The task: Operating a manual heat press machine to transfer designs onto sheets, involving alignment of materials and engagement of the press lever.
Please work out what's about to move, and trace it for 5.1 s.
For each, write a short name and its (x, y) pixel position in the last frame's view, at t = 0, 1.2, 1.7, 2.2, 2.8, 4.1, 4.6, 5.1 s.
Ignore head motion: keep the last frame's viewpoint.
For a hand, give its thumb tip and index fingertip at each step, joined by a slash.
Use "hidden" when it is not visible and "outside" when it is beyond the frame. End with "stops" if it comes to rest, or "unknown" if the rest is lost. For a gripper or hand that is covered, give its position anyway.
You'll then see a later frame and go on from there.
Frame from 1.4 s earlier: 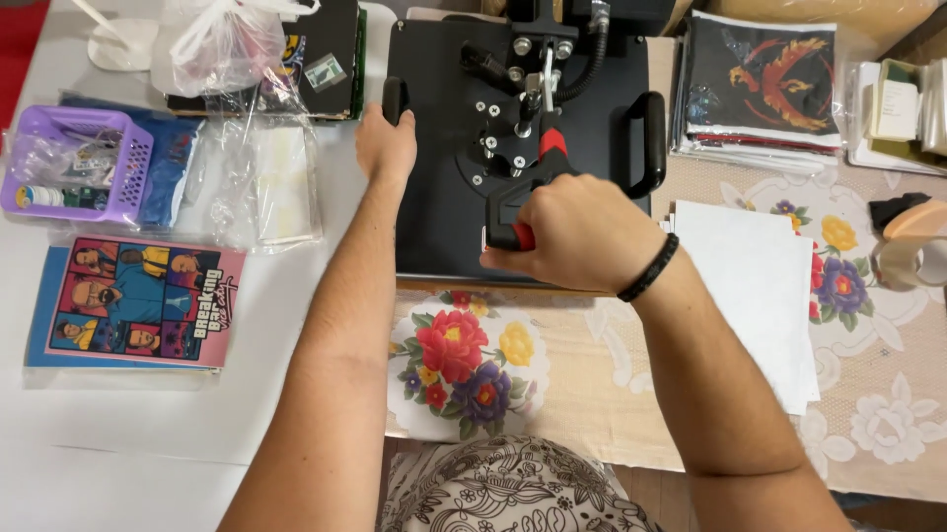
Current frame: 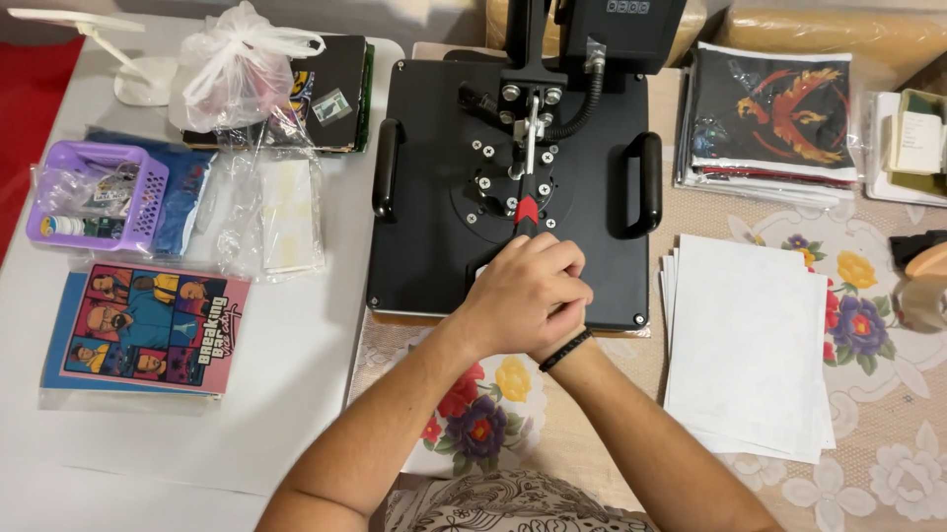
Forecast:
left hand: (581, 295)/(565, 305) (558, 244)/(565, 235) (564, 230)/(527, 170) stops
right hand: (528, 263)/(535, 256) (524, 287)/(530, 297) (516, 285)/(523, 302) (516, 293)/(521, 307) (511, 292)/(518, 300) (505, 291)/(517, 300) (507, 288)/(515, 297) (513, 280)/(518, 292)

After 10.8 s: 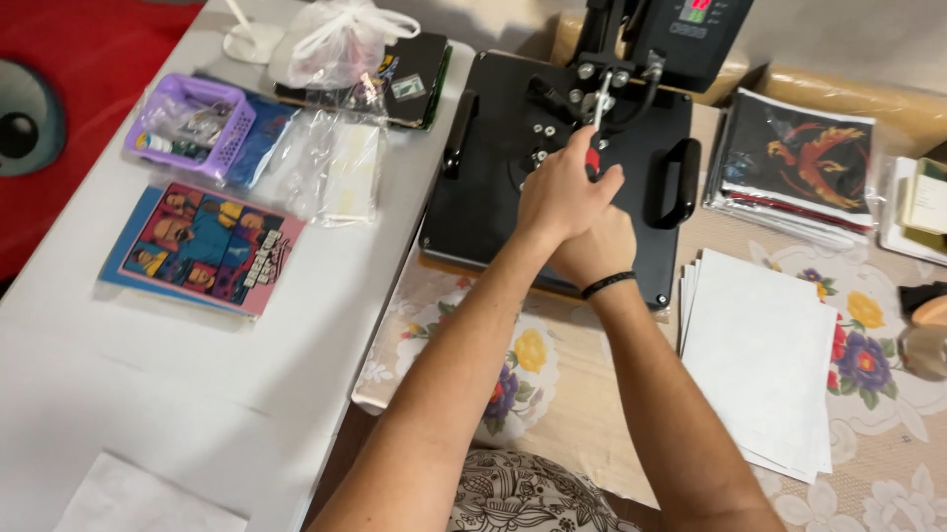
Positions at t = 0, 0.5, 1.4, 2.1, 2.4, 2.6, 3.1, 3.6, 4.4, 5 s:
left hand: (623, 174)/(594, 136) (619, 165)/(591, 159) (609, 161)/(584, 179) (608, 162)/(587, 177) (616, 150)/(589, 170) (613, 148)/(592, 171) (626, 145)/(594, 164) (623, 189)/(608, 155) (477, 129)/(462, 95) (471, 130)/(457, 112)
right hand: (562, 227)/(567, 241) (550, 221)/(558, 230) (610, 189)/(615, 177) (599, 193)/(600, 206) (591, 179)/(600, 176) (588, 182)/(602, 153) (586, 188)/(587, 189) (580, 182)/(611, 148) (576, 165)/(615, 149) (572, 167)/(612, 151)

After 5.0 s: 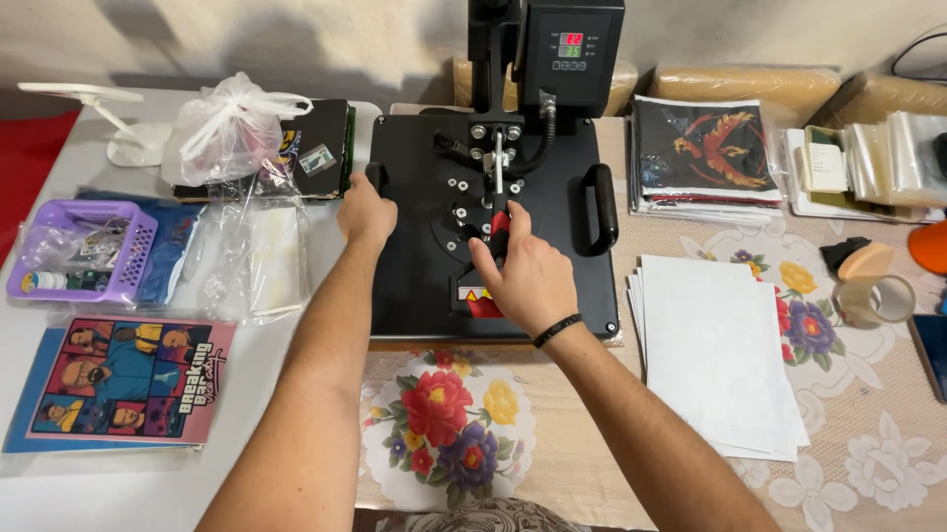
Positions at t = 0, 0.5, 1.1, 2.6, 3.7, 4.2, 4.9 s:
left hand: (377, 202)/(359, 186) (377, 200)/(357, 186) (378, 199)/(365, 194) (500, 240)/(489, 242) (517, 245)/(490, 255) stops
right hand: (474, 244)/(512, 212) (475, 243)/(512, 212) (474, 242)/(511, 211) (564, 202)/(560, 193) (590, 197)/(605, 198) (592, 197)/(606, 199) (653, 229)/(665, 213)

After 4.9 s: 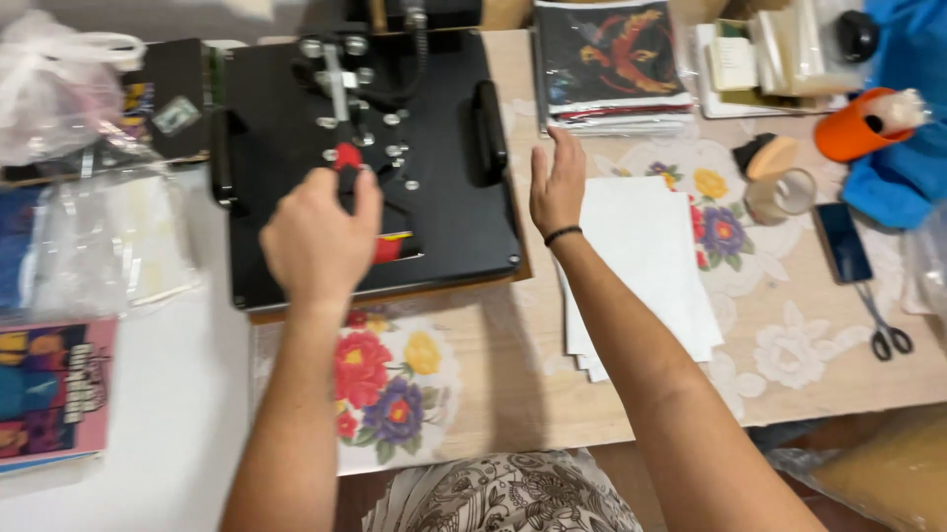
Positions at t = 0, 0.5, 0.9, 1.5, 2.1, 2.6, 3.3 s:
left hand: (370, 176)/(340, 201) (353, 178)/(334, 217) (345, 175)/(326, 223) (347, 172)/(327, 225) (344, 170)/(327, 223) stops
right hand: (544, 146)/(555, 127) (664, 246)/(698, 246) (697, 247)/(705, 247) (690, 246)/(693, 251) (673, 246)/(689, 247) (667, 241)/(689, 239) (684, 226)/(706, 226)

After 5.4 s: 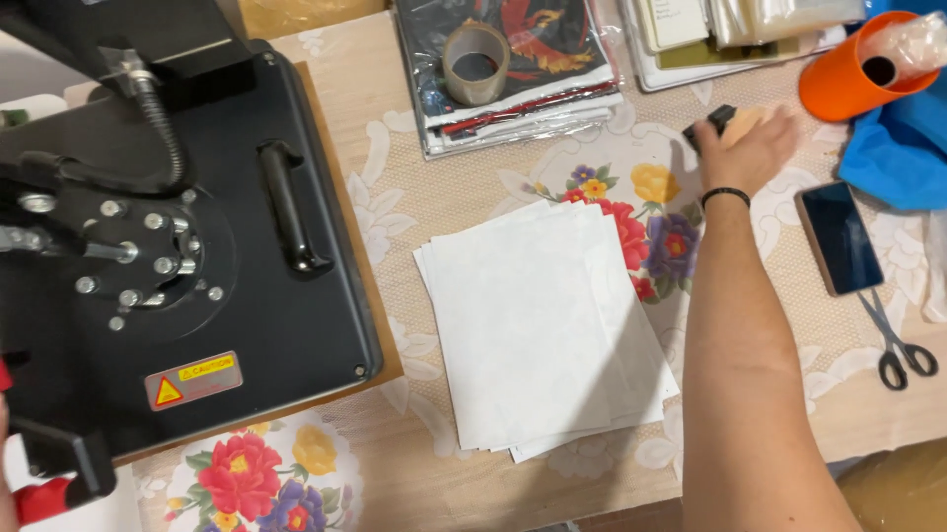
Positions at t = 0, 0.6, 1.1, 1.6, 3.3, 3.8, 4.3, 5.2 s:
red and black press lever handle: hidden outside outside outside hidden hidden (9, 388) outside
roll of clear packing tape: (476, 62) (484, 62) (810, 163) (810, 163) (810, 163) (810, 163) (810, 163) hidden
stack of plastic-wrapped phoenix prints: (515, 62) (515, 62) (515, 62) (505, 44) (605, 177) (758, 327) (783, 340) outside
right hand: (697, 119)/(787, 109) (488, 81)/(483, 76) (789, 185)/(794, 178) (531, 114)/(532, 127) (635, 155)/(658, 155) (822, 333)/(834, 311) (830, 272)/(894, 254) outside

